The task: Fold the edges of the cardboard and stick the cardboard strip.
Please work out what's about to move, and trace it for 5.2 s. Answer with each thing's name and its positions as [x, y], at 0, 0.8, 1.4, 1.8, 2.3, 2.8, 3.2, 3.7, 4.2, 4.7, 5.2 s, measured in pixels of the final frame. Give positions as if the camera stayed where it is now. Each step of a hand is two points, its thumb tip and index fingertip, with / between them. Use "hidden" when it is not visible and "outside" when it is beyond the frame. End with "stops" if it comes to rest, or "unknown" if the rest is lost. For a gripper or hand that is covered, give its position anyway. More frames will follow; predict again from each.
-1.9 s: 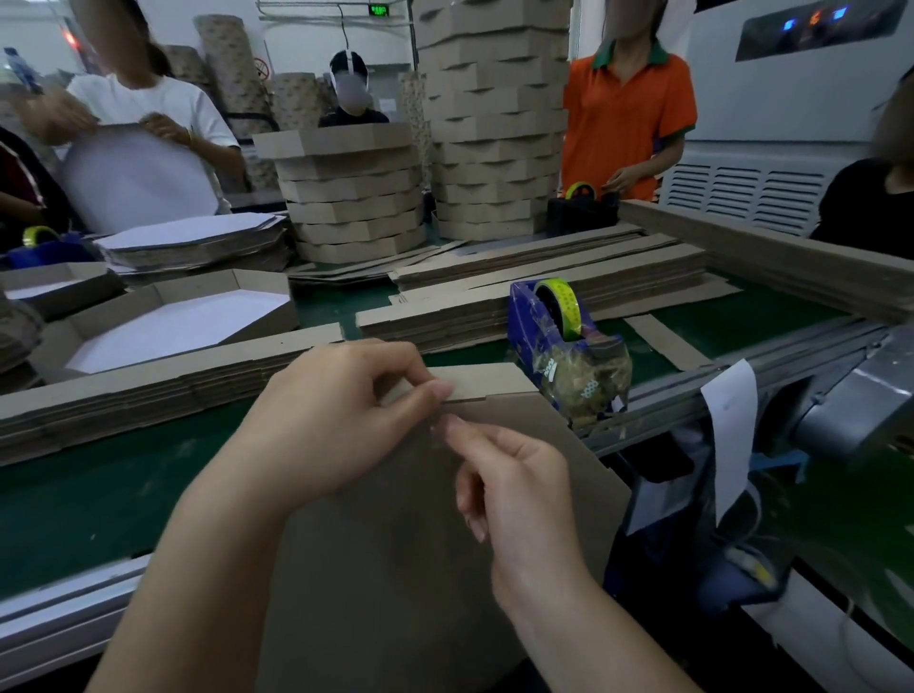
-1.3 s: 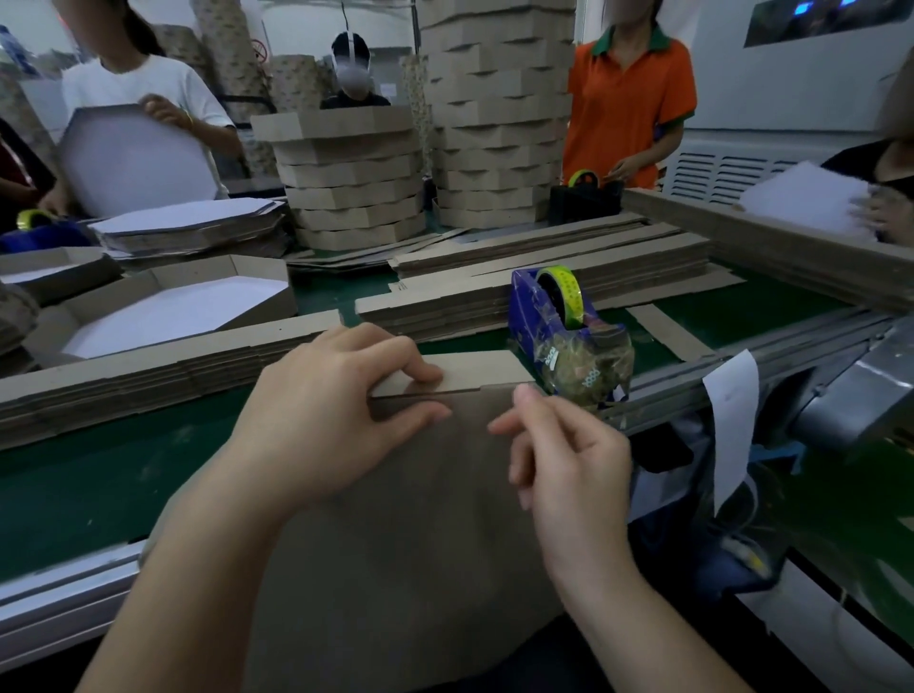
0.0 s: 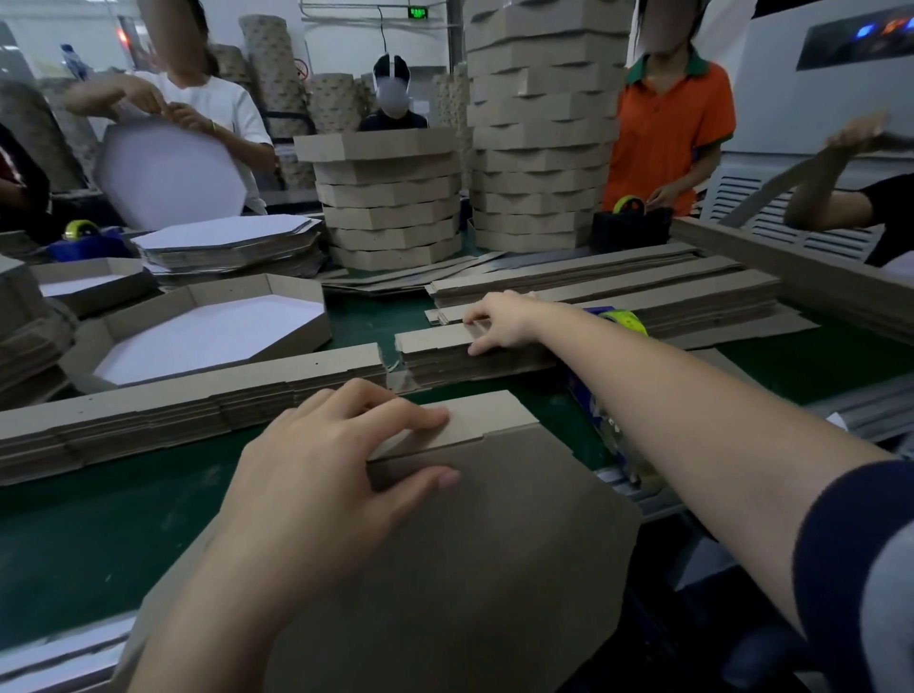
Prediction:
octagonal cardboard tray: [421, 579] [460, 571] [475, 658] outside outside outside outside outside [509, 647] [525, 619] [521, 628]
long cardboard strip: [586, 304] [616, 210] outside hidden outside [884, 589] [793, 567] [746, 558] [734, 516] [744, 505] [776, 563]
left hand: [460, 474]/[449, 423] [436, 493]/[439, 430] [414, 530]/[413, 401] [437, 557]/[439, 413] [361, 644]/[373, 527] [351, 670]/[343, 549] [350, 637]/[347, 539] [385, 592]/[407, 469] [528, 519]/[545, 443] [559, 471]/[582, 431] [551, 465]/[575, 429]
right hand: [463, 346]/[463, 320] [483, 174]/[491, 112] outside outside [799, 499]/[718, 359] [645, 525]/[581, 422] [611, 544]/[553, 433] [560, 533]/[510, 431] [560, 502]/[513, 414] [557, 469]/[519, 406] [665, 370]/[669, 385]

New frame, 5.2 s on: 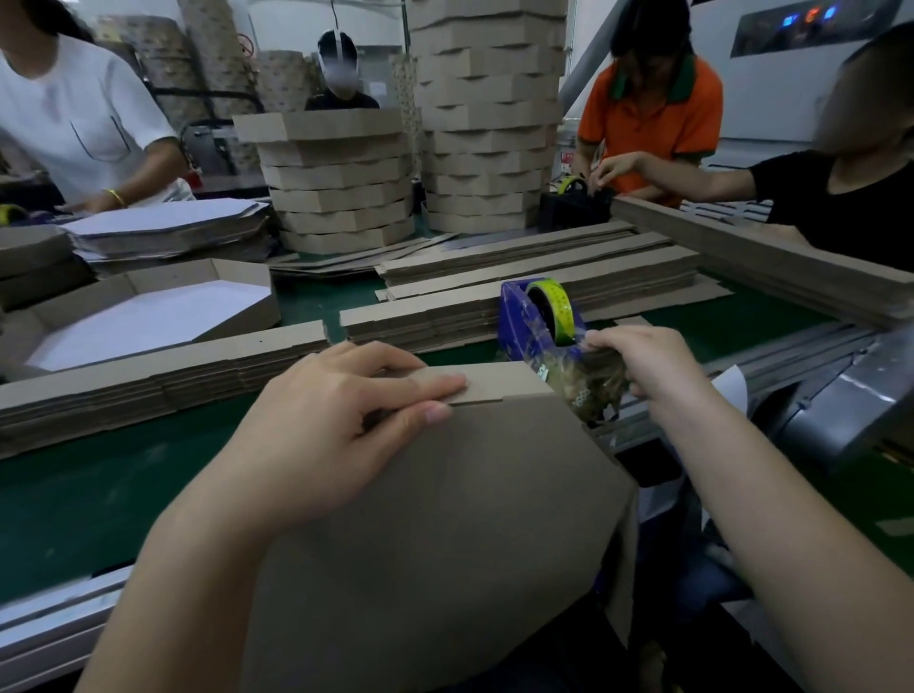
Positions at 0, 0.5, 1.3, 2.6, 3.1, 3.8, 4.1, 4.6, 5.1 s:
octagonal cardboard tray: [421, 536] [425, 531] [409, 541] [408, 562] [404, 570] [425, 525] [434, 536] [430, 527] [430, 517]
long cardboard strip: [607, 454] [610, 457] [584, 441] [610, 458] [510, 393] [524, 386] [534, 415] [533, 413] [553, 415]
piece of clear tape: [574, 343] [591, 354] [561, 386] [468, 436] [479, 415] hidden hidden hidden hidden
left hand: [443, 398]/[477, 374] [438, 399]/[476, 370] [431, 411]/[442, 402] [490, 407]/[453, 413] [478, 425]/[454, 405] [435, 477]/[399, 342] [478, 466]/[456, 363] [492, 467]/[466, 363] [480, 465]/[478, 375]
right hand: [581, 331]/[583, 344] [608, 352]/[609, 357] [575, 388]/[565, 395] [481, 432]/[439, 448] [512, 402]/[483, 432] [543, 361]/[513, 354] [541, 390]/[526, 389] [449, 372]/[446, 355] [581, 333]/[580, 340]

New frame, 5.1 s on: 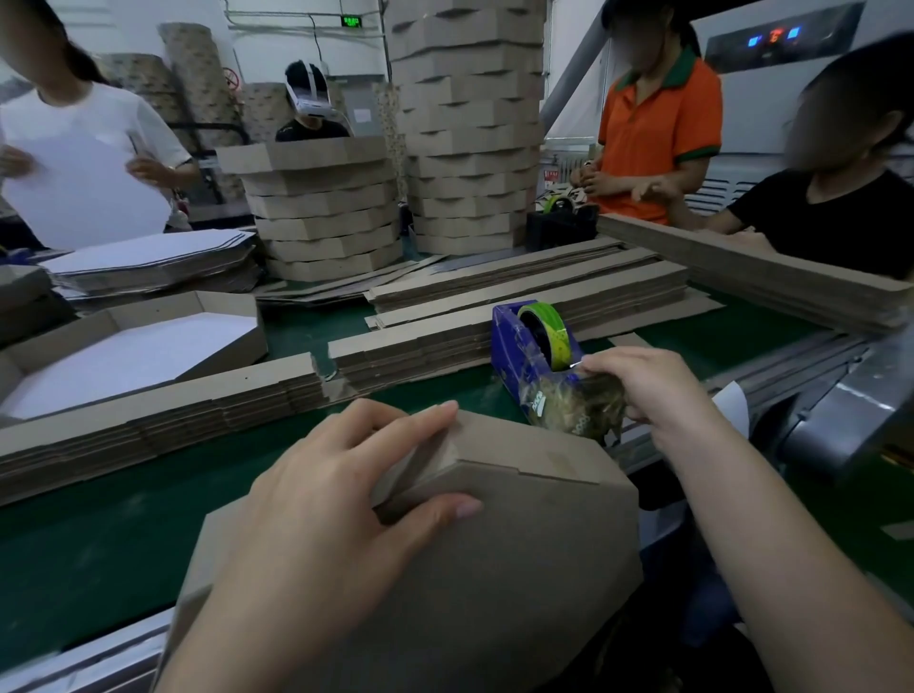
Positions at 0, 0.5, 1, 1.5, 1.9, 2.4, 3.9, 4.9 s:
octagonal cardboard tray: [428, 579] [427, 577] [430, 589] [428, 593] [436, 592] [442, 593] [450, 587] [439, 596]
long cardboard strip: [557, 457] [562, 454] [560, 458] [559, 468] [572, 465] [577, 470] [591, 459] [585, 463]
piece of clear tape: [574, 366] [599, 390] [529, 375] [451, 441] [460, 448] [468, 448] hidden hidden
piece of clear tape: hidden hidden hidden hidden hidden hidden [599, 388] [453, 415]
left hand: [481, 517]/[475, 415] [488, 508]/[465, 411] [466, 516]/[447, 401] [455, 502]/[442, 453] [455, 500]/[440, 491] [469, 490]/[456, 474] [479, 482]/[498, 434] [492, 498]/[420, 465]
right hand: [577, 357]/[577, 364] [617, 388]/[630, 401] [539, 369]/[544, 396] [450, 438]/[469, 465] [445, 428]/[490, 473] [491, 441]/[564, 445] [619, 385]/[620, 400] [468, 394]/[476, 410]

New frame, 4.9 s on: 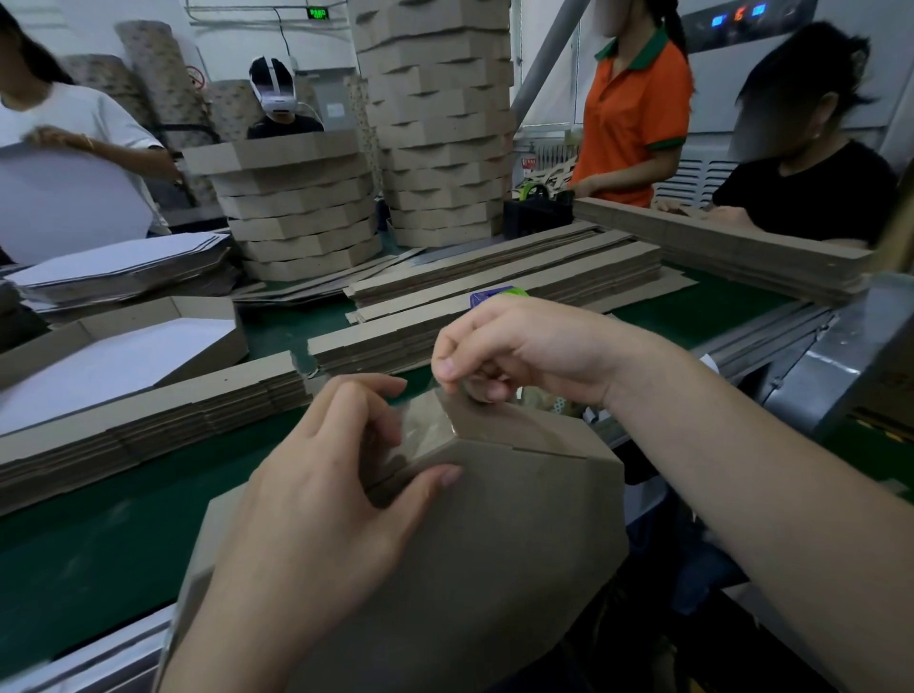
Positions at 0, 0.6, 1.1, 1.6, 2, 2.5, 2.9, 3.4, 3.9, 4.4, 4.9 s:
octagonal cardboard tray: [414, 572] [413, 573] [412, 579] [412, 580] [418, 580] [403, 583] [385, 596] [391, 568] [388, 584] [381, 583] [381, 577]
long cardboard strip: [550, 436] [549, 440] [549, 444] [549, 444] [549, 447] [534, 439] [493, 441] [445, 377] [403, 426] [431, 429] [431, 433]
piece of clear tape: [426, 400] [433, 355] [418, 404] [443, 413] [440, 424] hidden hidden hidden hidden hidden hidden
left hand: [462, 476]/[391, 449] [458, 479]/[391, 447] [458, 478]/[385, 475] [453, 493]/[439, 425] [457, 491]/[435, 435] [424, 466]/[435, 406] [454, 472]/[420, 450] [347, 469]/[363, 393] [306, 519]/[320, 425] [410, 463]/[443, 424] [406, 470]/[441, 416]
right hand: [439, 379]/[446, 393] [444, 341]/[458, 357] [441, 380]/[458, 397] [442, 391]/[462, 413] [435, 405]/[475, 425] [445, 404]/[482, 414] [456, 410]/[434, 397] [511, 389]/[491, 419] [449, 404]/[444, 406] [467, 406]/[445, 409] [453, 404]/[427, 393]

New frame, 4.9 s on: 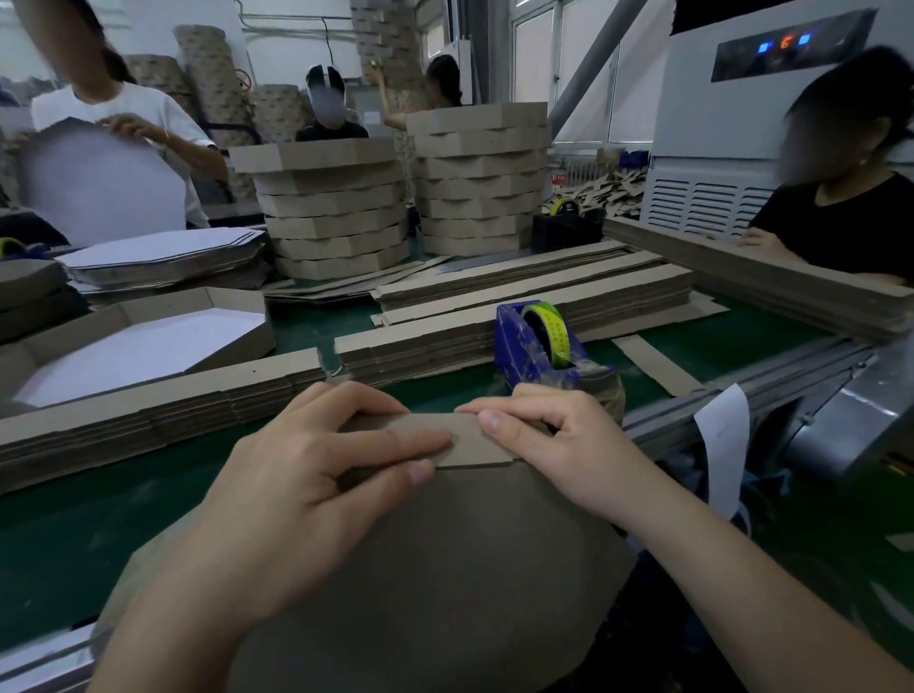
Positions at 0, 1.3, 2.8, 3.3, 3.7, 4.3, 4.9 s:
octagonal cardboard tray: [400, 579] [406, 574] [408, 578] [410, 586] [404, 595] [402, 596] [393, 636]
long cardboard strip: [457, 440] [458, 440] [490, 438] [485, 441] [487, 445] stops
piece of clear tape: hidden hidden [596, 406] [518, 434] [475, 462] [475, 478] [465, 491]
left hand: [434, 474]/[471, 424] [422, 477]/[459, 438] [469, 471]/[496, 439] [469, 465]/[475, 451] [458, 472]/[478, 454] [459, 483]/[506, 449] [498, 463]/[455, 464]
right hand: [478, 413]/[454, 400] [469, 418]/[460, 427] [608, 411]/[630, 433] [540, 427]/[529, 440] [493, 477]/[466, 507] [483, 492]/[455, 534] [465, 487]/[454, 539]

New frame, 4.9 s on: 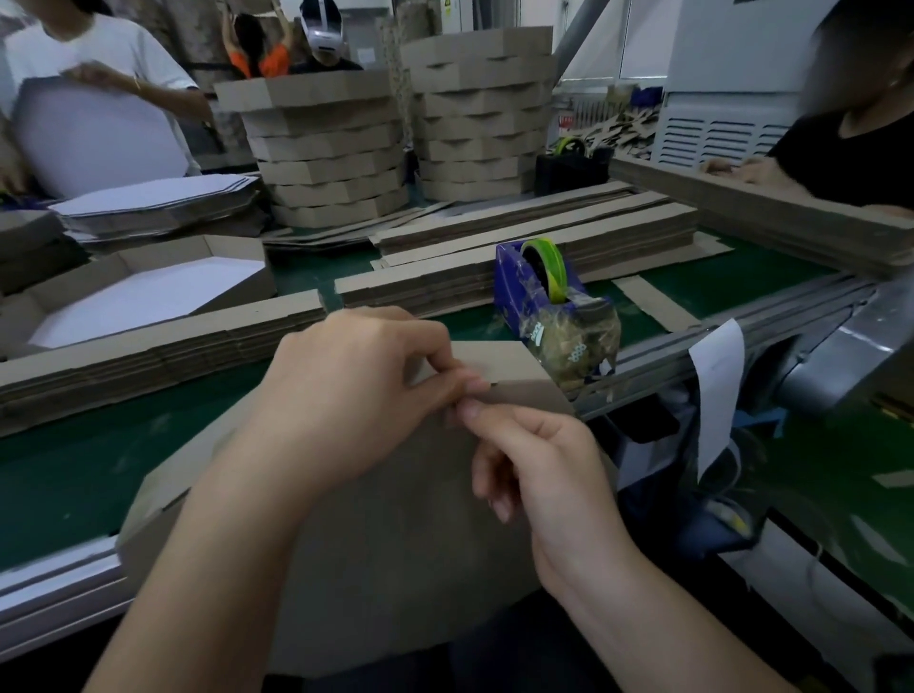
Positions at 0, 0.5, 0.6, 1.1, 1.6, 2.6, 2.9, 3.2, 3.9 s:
octagonal cardboard tray: [393, 522] [381, 522] [382, 517] [405, 498] [398, 514] [390, 496] [385, 490] [393, 492] [400, 481]
long cardboard strip: [478, 364] [457, 362] [450, 361] [438, 338] [444, 368] [434, 363] [443, 360] [451, 359] [464, 354]
piece of clear tape: hidden hidden hidden hidden hidden hidden hidden [574, 294] [598, 325]
left hand: [487, 372]/[448, 378] [445, 422]/[451, 360] [445, 423]/[446, 354] [409, 392]/[426, 311] [467, 388]/[490, 359] [435, 390]/[455, 368] [441, 383]/[464, 365] [448, 384]/[470, 366] [455, 377]/[476, 357]
right hand: [458, 399]/[447, 442] [536, 351]/[506, 328] [526, 349]/[492, 329] [561, 328]/[529, 334] [492, 348]/[484, 359] [481, 348]/[473, 359] [602, 266]/[596, 281] [577, 285]/[578, 294] [603, 339]/[608, 353]

